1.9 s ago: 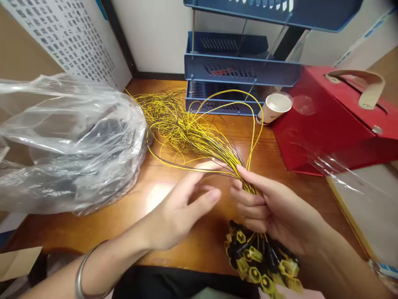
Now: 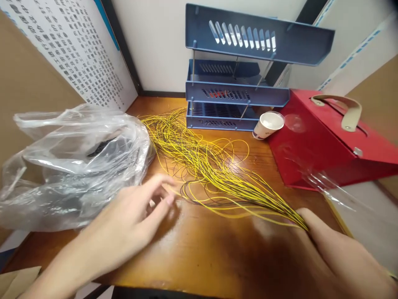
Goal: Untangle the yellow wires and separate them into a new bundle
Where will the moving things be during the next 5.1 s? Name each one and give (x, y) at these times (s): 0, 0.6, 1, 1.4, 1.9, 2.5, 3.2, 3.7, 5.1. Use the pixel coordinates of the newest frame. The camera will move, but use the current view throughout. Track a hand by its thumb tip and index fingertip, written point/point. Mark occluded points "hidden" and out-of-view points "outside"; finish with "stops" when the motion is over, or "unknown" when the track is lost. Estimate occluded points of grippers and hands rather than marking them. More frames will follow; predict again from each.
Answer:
bundle of yellow and black wires with connectors: (227, 179) (221, 178) (218, 176) (218, 179) (219, 190) (215, 185) (213, 188) (211, 186) (221, 179)
left hand: (175, 191)/(177, 187) (236, 200)/(233, 172) (249, 227)/(238, 209) (241, 216)/(237, 214) (248, 234)/(249, 234) (242, 207)/(239, 219) (221, 213)/(228, 231) (217, 216)/(219, 217) (162, 68)/(138, 63)
right hand: (293, 230)/(299, 244) (266, 214)/(268, 223) (261, 211)/(262, 217) (256, 229)/(261, 228) (245, 199)/(259, 234) (245, 210)/(257, 231) (230, 213)/(247, 231) (236, 219)/(248, 225) (253, 213)/(252, 225)

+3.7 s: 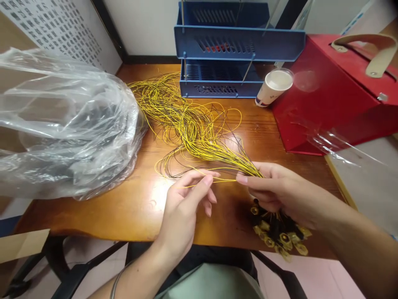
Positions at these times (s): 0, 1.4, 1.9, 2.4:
bundle of yellow and black wires with connectors: (206, 149) (218, 142) (214, 149) (214, 151)
left hand: (213, 176)/(215, 178) outside unknown
right hand: (232, 178)/(245, 184) (250, 174)/(249, 186) (251, 183)/(253, 203) (246, 182)/(260, 199)

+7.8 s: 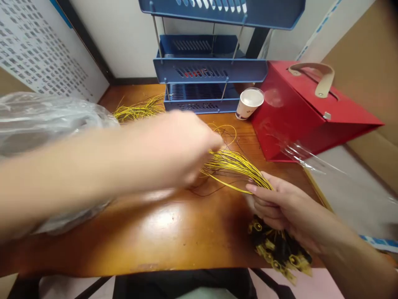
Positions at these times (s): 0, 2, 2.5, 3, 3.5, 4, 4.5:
bundle of yellow and black wires with connectors: (221, 161) (200, 171) (193, 177) (198, 168) (200, 151) (198, 149) (204, 143)
left hand: (195, 157)/(200, 159) (174, 171)/(158, 168) (173, 169)/(152, 168) (171, 167)/(158, 169) (180, 167)/(165, 165) (172, 164)/(161, 172) (183, 108)/(160, 124)

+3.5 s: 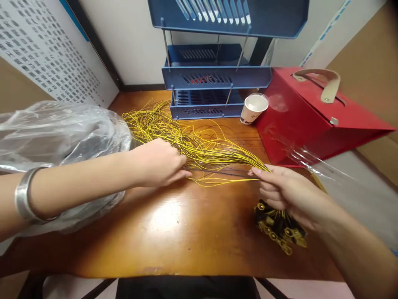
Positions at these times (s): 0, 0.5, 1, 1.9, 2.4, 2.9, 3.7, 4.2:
bundle of yellow and black wires with connectors: (205, 154) (203, 152) (210, 146) (205, 147) (206, 147) (213, 152) (199, 142) (206, 147)
left hand: (186, 170)/(171, 168) (178, 167)/(167, 175) (191, 114)/(168, 128) (166, 66)/(137, 80) (139, 65)/(111, 74) (200, 144)/(179, 141) (237, 173)/(229, 177) (227, 180)/(222, 188)
right hand: (246, 168)/(255, 177) (256, 166)/(276, 179) (245, 170)/(266, 175) (250, 180)/(268, 181) (251, 181)/(271, 183) (241, 180)/(260, 184) (233, 191)/(250, 193) (235, 180)/(249, 189)

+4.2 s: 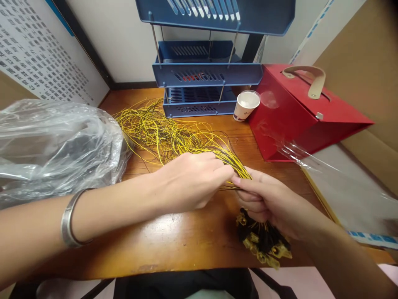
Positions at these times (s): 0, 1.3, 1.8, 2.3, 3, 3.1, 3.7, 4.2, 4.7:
bundle of yellow and black wires with connectors: (199, 145) (210, 150) (208, 153) (205, 147) (205, 144) (204, 144) (205, 145) (205, 147) (218, 158)
left hand: (220, 176)/(215, 185) (207, 170)/(200, 173) (186, 156)/(166, 160) (189, 111)/(160, 118) (181, 89)/(153, 95) (174, 96)/(149, 98) (135, 39)/(107, 52) unknown
right hand: (227, 176)/(242, 184) (232, 172)/(242, 182) (238, 166)/(256, 174) (240, 166)/(258, 172) (246, 163)/(264, 170) (246, 163)/(265, 170) (251, 165)/(269, 172) (254, 167)/(272, 175) (241, 171)/(256, 181)

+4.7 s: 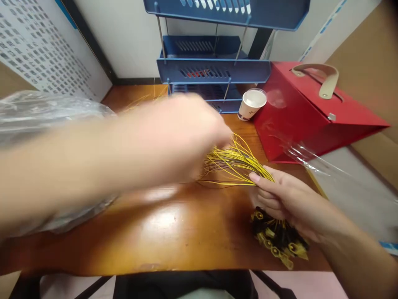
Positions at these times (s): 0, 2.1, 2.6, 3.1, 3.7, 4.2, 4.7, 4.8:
bundle of yellow and black wires with connectors: (223, 158) (207, 141) (208, 146) (215, 154) (208, 149) (205, 147) (203, 149) (203, 149)
left hand: (186, 150)/(202, 158) (161, 112)/(168, 132) (127, 80)/(137, 101) (203, 127)/(182, 135) (244, 194)/(249, 191) (247, 178)/(242, 190) (250, 170)/(241, 181) (250, 171)/(240, 181)
right hand: (246, 172)/(261, 183) (239, 179)/(246, 170) (248, 176)/(262, 172) (246, 178)/(263, 177) (245, 194)/(247, 178) (238, 192)/(251, 193) (237, 176)/(242, 183) (236, 174)/(242, 182)

